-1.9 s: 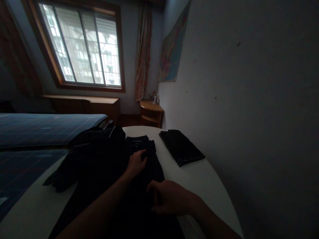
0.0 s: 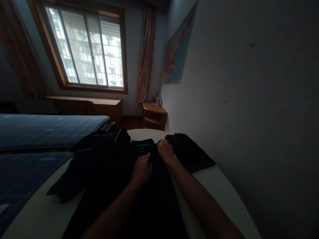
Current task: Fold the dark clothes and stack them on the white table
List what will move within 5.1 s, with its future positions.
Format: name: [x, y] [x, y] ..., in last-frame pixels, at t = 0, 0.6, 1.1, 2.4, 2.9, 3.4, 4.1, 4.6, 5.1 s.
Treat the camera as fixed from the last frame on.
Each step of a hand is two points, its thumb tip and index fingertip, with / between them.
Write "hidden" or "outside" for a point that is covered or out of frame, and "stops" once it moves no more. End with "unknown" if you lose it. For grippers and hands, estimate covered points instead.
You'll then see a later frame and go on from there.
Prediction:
dark navy polo shirt: [134, 186] [135, 192] [136, 191] [136, 213] [138, 215] [137, 206] [139, 204] [138, 190] [139, 193]
left hand: [150, 163]/[151, 153] [144, 155]/[148, 150] [144, 168]/[143, 159] [150, 173]/[150, 166] [153, 177]/[150, 166] [156, 185]/[155, 171] [171, 206]/[166, 182] [162, 196]/[163, 180] [167, 205]/[159, 183]
right hand: [158, 145]/[158, 143] [148, 176]/[148, 165] [149, 166]/[149, 157] outside outside [163, 236]/[159, 195] [172, 195]/[167, 183] [150, 161]/[155, 154] [152, 164]/[158, 154]

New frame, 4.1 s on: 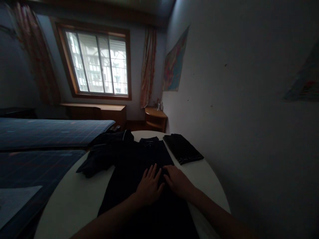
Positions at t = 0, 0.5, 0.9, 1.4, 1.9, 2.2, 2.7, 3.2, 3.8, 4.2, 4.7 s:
dark navy polo shirt: [141, 183] [140, 176] [141, 178] [141, 178] [143, 176] [142, 176] stops
left hand: [164, 185]/[162, 170] [158, 178]/[159, 168] [161, 184]/[157, 171] [116, 147]/[111, 143] unknown
right hand: [165, 176]/[162, 169] [150, 155]/[154, 150] [151, 157]/[156, 150] [152, 156]/[157, 150] [152, 156]/[157, 150] [152, 157]/[158, 150] [143, 153]/[142, 148] [133, 139]/[130, 139] [126, 155]/[127, 150] [127, 158]/[124, 156] [135, 153]/[139, 147]

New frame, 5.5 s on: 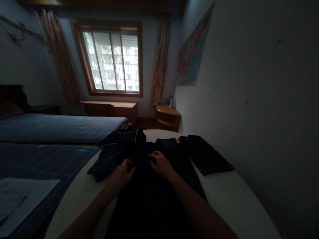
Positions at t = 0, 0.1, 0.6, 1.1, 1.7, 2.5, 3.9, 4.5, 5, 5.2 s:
dark navy polo shirt: [157, 183] [156, 183] [155, 181] [157, 180] [156, 179] [165, 182] [169, 182] [156, 179] stops
left hand: [134, 167]/[133, 165] [134, 166]/[133, 166] [139, 164]/[139, 170] [136, 162]/[134, 170] [133, 163]/[135, 167] [147, 172]/[146, 167] [150, 187]/[163, 179] [130, 164]/[130, 168] [133, 164]/[134, 168] [132, 164]/[132, 168]
right hand: [151, 162]/[148, 156] [150, 164]/[147, 157] [142, 144]/[145, 143] [146, 136]/[143, 136] [147, 141]/[144, 138] [150, 140]/[150, 139] [159, 146]/[157, 143] [145, 142]/[144, 138] [147, 151]/[148, 145] [146, 156]/[149, 149]

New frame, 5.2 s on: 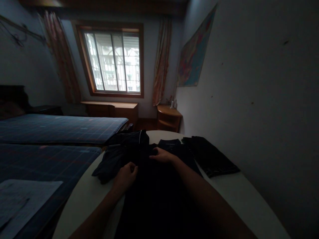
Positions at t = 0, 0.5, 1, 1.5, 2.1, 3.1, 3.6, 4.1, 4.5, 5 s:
dark navy polo shirt: [159, 184] [160, 185] [160, 183] [160, 182] [161, 181] [175, 184] [174, 185] [171, 184] [173, 184] [175, 183]
left hand: [137, 166]/[137, 170] [138, 167]/[138, 168] [141, 169]/[139, 172] [136, 172]/[136, 171] [137, 169]/[142, 166] [153, 176]/[156, 169] [148, 170]/[148, 168] [144, 167]/[145, 165] [147, 170]/[148, 168] [153, 176]/[157, 171]
right hand: [150, 158]/[152, 150] [157, 169]/[154, 154] [141, 161]/[141, 154] [145, 150]/[143, 144] [144, 149]/[142, 148] [166, 144]/[158, 143] [163, 143]/[159, 142] [157, 161]/[148, 153] [158, 151]/[156, 153] [159, 147]/[157, 147]

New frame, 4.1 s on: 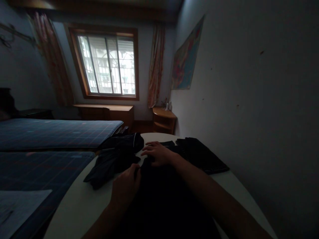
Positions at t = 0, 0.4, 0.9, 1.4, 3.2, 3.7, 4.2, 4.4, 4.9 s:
left hand: [138, 170]/[139, 168] [141, 173]/[142, 171] [147, 178]/[150, 173] [155, 197]/[166, 189] [159, 200]/[171, 200] [156, 200]/[169, 197] [157, 201]/[171, 200] [155, 202]/[170, 196] [138, 184]/[154, 168]
right hand: [151, 163]/[142, 156] [152, 153]/[150, 155] [153, 149]/[151, 149] [167, 152]/[161, 149] [162, 148]/[162, 152] [163, 148]/[162, 152] unknown

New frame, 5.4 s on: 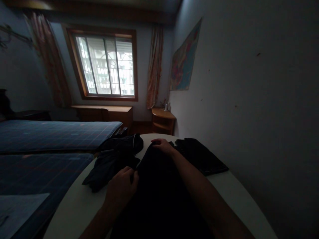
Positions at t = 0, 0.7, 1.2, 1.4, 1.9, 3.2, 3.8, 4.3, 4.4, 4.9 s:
dark navy polo shirt: [160, 186] [158, 185] [156, 185] [157, 184] [157, 185] [171, 186] stops
left hand: [135, 172]/[135, 180] [131, 168]/[136, 162] [131, 162]/[131, 158] [140, 151]/[138, 149] [141, 149]/[140, 150] [157, 181]/[163, 176] [166, 192]/[172, 190] [165, 195]/[173, 192] [165, 196]/[173, 192] [167, 202]/[171, 193]
right hand: [152, 146]/[150, 142] [149, 141]/[147, 140] [146, 142]/[145, 142] [146, 142]/[145, 141] [147, 141]/[146, 141] [160, 146]/[156, 147] [163, 154]/[160, 151] [161, 149]/[158, 148] [161, 149]/[159, 147] [155, 167]/[155, 160]

